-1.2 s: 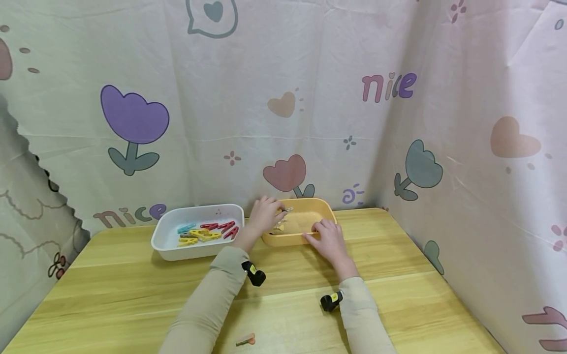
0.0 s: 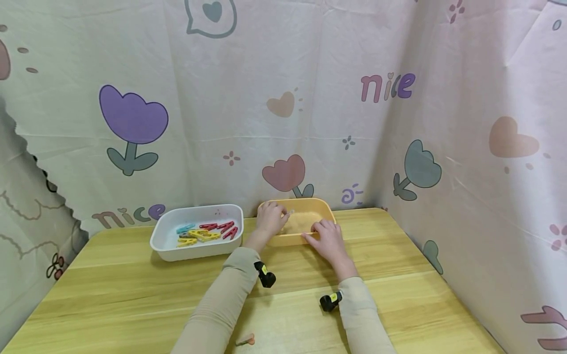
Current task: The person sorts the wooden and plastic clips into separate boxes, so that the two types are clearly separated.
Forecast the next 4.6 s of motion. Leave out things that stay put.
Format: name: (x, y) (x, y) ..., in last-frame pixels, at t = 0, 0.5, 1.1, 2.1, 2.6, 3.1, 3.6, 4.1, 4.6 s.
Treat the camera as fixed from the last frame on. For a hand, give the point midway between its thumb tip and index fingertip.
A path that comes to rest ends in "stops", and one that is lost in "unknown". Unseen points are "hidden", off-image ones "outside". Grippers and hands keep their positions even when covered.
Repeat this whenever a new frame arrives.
wooden clip with green decoration: (289, 213) (285, 225) stops
left hand: (282, 215) (280, 214) (274, 218) (261, 232) (254, 244) (249, 260) (246, 281) (244, 307) (242, 339)

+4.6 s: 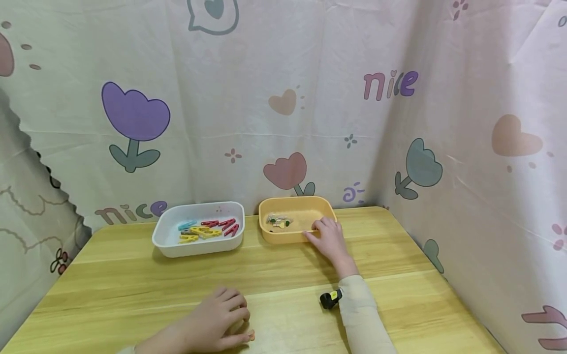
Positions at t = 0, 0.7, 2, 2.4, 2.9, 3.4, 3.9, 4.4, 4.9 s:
wooden clip with orange decoration: (249, 336) (247, 338) (254, 297) (254, 273) (255, 251) (261, 232) (266, 217) (272, 206) (278, 199)
left hand: (242, 335) (237, 340) (243, 297) (245, 276) (246, 253) (249, 234) (255, 218) (262, 207) (270, 199)

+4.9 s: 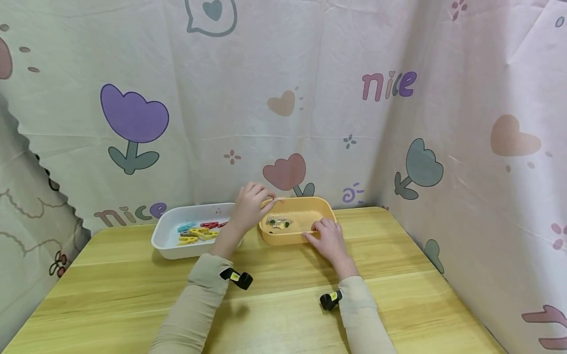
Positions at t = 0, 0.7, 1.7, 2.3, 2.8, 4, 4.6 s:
wooden clip with orange decoration: (277, 200) (284, 200) (286, 200) (285, 200) hidden (286, 218) (286, 218)
left hand: (269, 200) (277, 202) (282, 204) (285, 203) (283, 199) (272, 205) (260, 209)

